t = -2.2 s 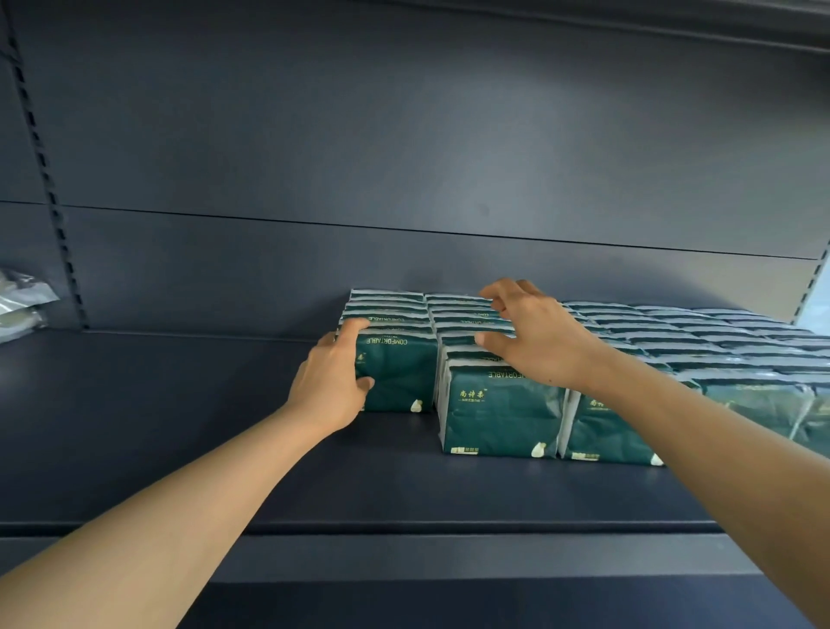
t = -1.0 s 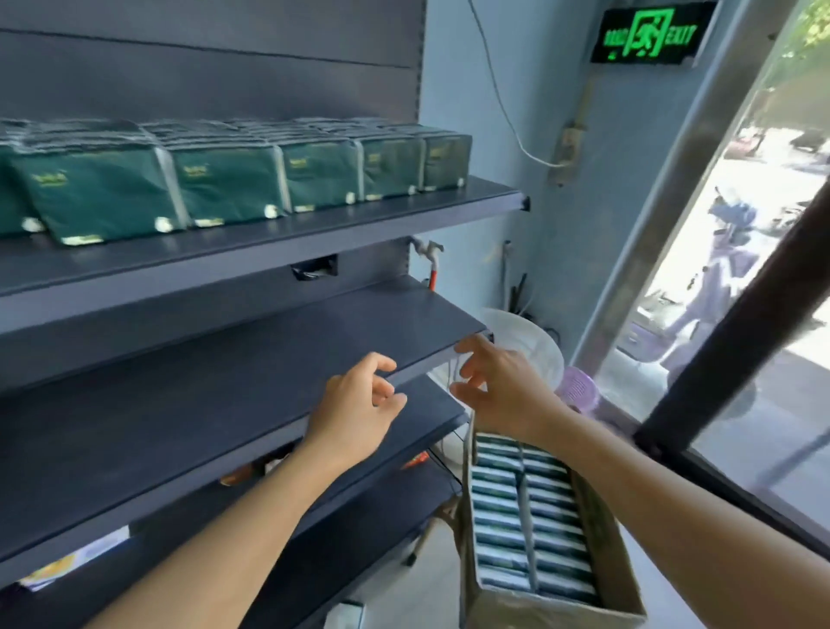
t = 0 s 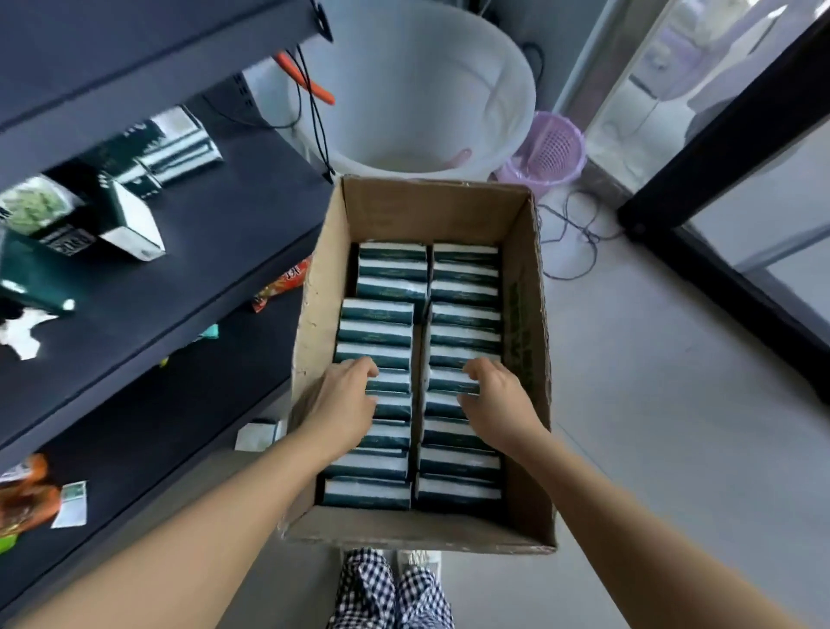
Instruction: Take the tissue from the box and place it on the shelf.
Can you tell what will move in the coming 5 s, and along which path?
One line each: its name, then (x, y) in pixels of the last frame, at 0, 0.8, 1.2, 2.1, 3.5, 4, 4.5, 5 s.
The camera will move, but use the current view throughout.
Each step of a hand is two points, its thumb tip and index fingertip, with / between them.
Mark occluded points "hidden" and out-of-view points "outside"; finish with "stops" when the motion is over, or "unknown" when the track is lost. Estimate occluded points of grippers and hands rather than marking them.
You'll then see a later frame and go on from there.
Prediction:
green tissue pack: (375, 381) (374, 378) (377, 341) hidden hidden hidden hidden hidden
green tissue pack: (462, 381) (459, 377) (467, 332) hidden hidden hidden hidden hidden
left hand: (371, 392)/(375, 371) (358, 374)/(371, 361) (362, 333)/(359, 312) unknown
right hand: (464, 389)/(466, 361) (485, 384)/(468, 365) (487, 319)/(492, 293) unknown

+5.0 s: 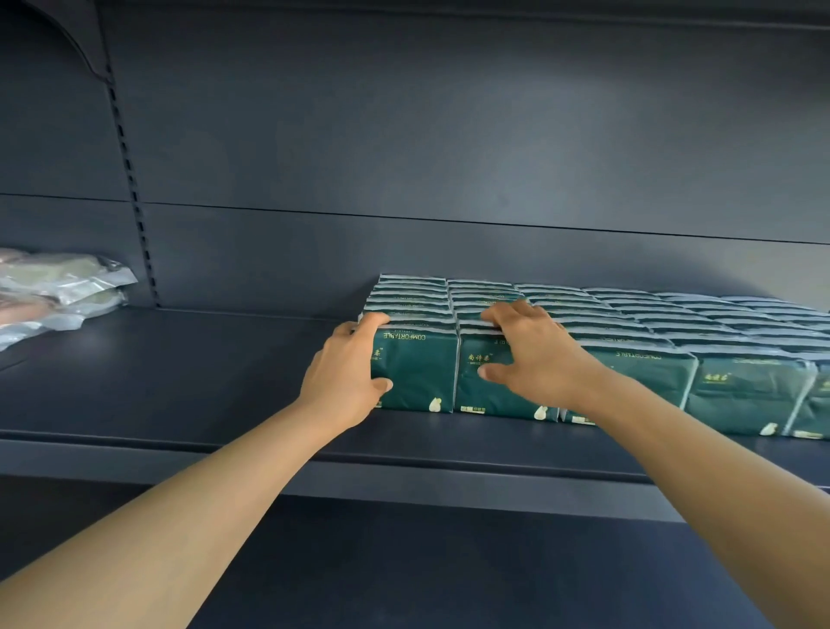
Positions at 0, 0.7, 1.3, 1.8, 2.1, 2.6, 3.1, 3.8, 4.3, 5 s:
green tissue pack: outside outside outside outside outside outside outside outside outside (139, 586)
green tissue pack: outside outside outside outside outside outside outside outside outside (466, 584)
left hand: (386, 379)/(387, 316) (397, 383)/(380, 309) outside outside outside outside outside outside outside (95, 511)/(130, 501)
right hand: (475, 364)/(482, 308) (538, 397)/(564, 320) outside outside outside outside outside outside outside (504, 468)/(507, 431)

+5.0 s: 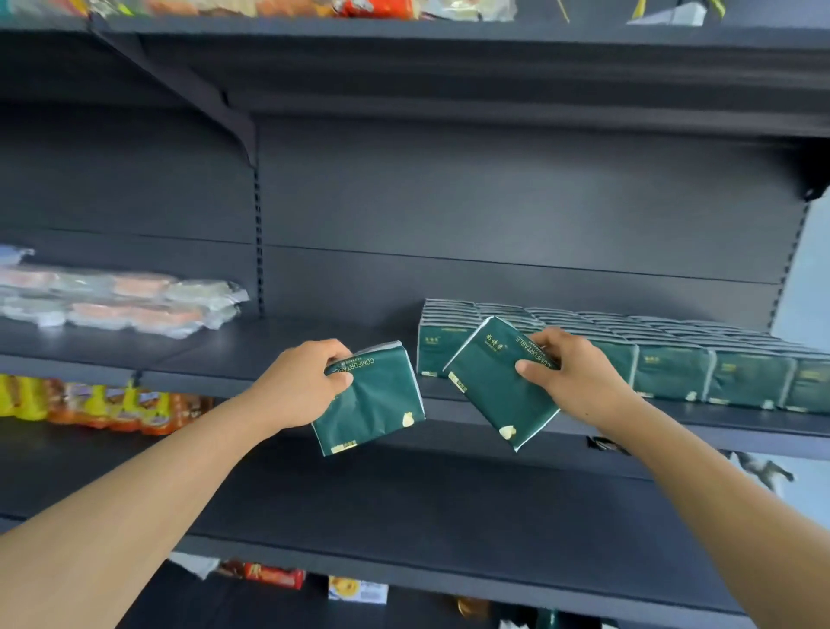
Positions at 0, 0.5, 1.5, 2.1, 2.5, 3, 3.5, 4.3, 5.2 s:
green tissue pack: (368, 398) (336, 330) (350, 314) (361, 311) (404, 317) stops
green tissue pack: (503, 381) (421, 283) (396, 299) (402, 305) (407, 289) (407, 289) (407, 289) hidden hidden
left hand: (347, 371)/(357, 370) (322, 309)/(328, 308) (342, 303)/(347, 299) (354, 299)/(359, 294) (396, 305)/(399, 292) (393, 314)/(389, 292) (396, 294)/(384, 277) (520, 453)/(520, 436) outside
right hand: (517, 359)/(518, 349) (435, 271)/(438, 266) (398, 296)/(401, 287) (412, 293)/(414, 286) (438, 286)/(439, 278) (442, 302)/(439, 289) (448, 290)/(448, 271) (588, 511)/(605, 471) outside

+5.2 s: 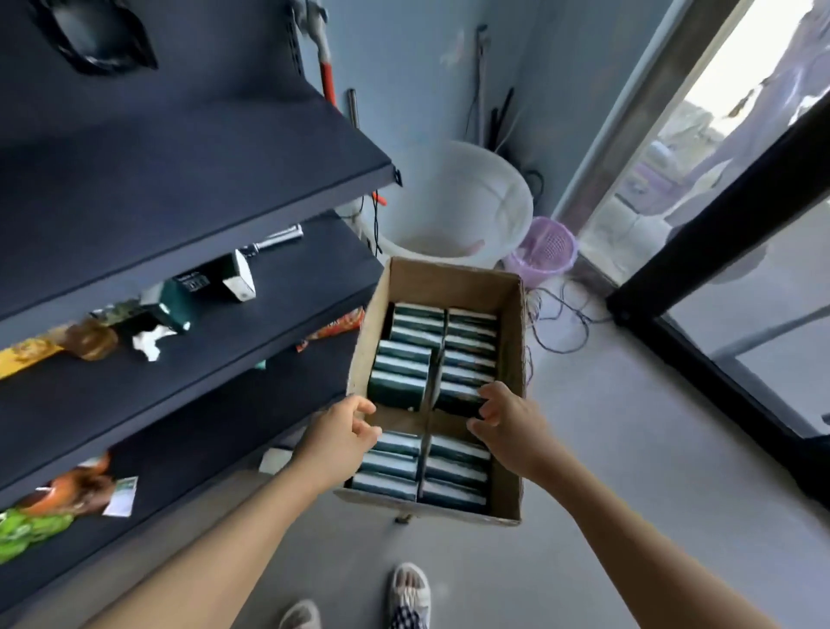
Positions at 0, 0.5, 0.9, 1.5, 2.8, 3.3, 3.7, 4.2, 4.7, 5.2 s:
green tissue pack: (393, 442) (393, 442) (396, 432) (408, 398) hidden hidden hidden hidden hidden hidden
green tissue pack: (459, 451) (459, 451) (454, 444) (461, 410) hidden hidden hidden hidden hidden hidden
left hand: (376, 425)/(376, 410) (398, 430)/(401, 412) (390, 432)/(396, 414) (399, 396)/(399, 379) unknown
right hand: (468, 416)/(478, 387) (462, 447)/(463, 424) (470, 454)/(458, 424) (464, 406)/(469, 379) unknown

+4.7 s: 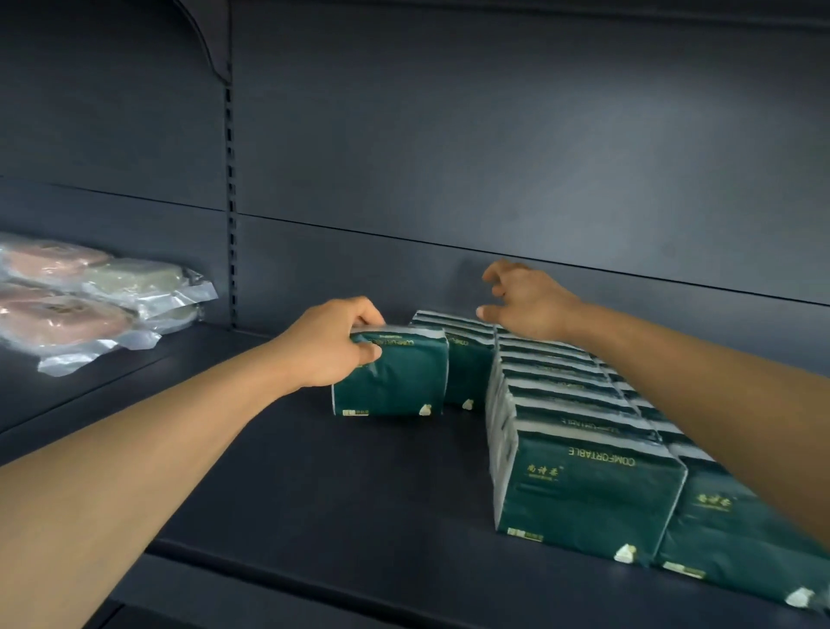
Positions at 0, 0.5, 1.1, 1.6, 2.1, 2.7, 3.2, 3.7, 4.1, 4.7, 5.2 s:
green tissue pack: (390, 372) (452, 381) (440, 385) stops
left hand: (381, 347)/(388, 333) (432, 380)/(425, 314) (451, 340)/(439, 287) outside unknown
right hand: (474, 307)/(482, 271) (521, 328)/(527, 292) (583, 339)/(593, 288) outside unknown

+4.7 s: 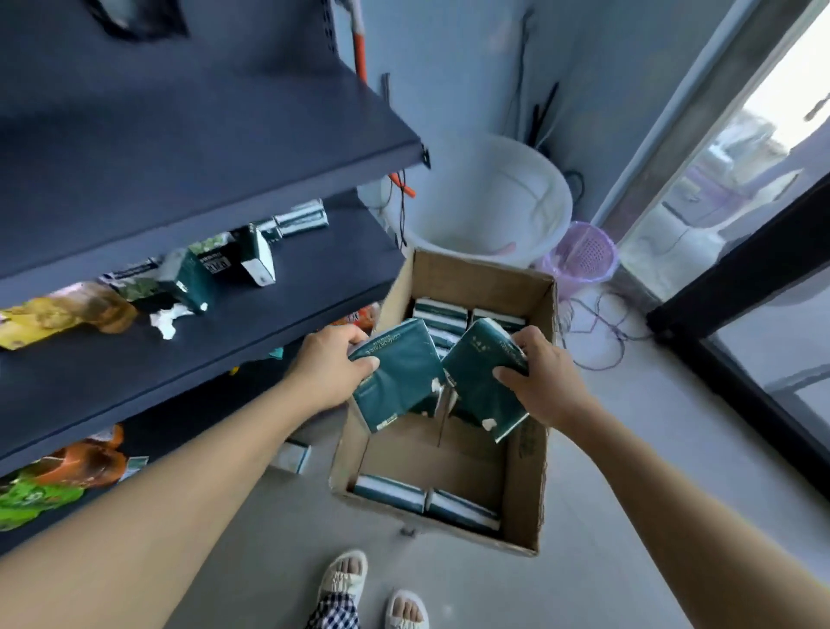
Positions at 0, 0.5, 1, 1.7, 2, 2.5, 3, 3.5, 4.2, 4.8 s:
green tissue pack: (396, 374) outside hidden hidden hidden hidden hidden hidden hidden hidden
green tissue pack: (489, 377) (160, 174) hidden hidden hidden hidden hidden hidden hidden hidden
left hand: (375, 358)/(372, 349) outside unknown
right hand: (499, 364)/(510, 343) (279, 140)/(289, 111) unknown

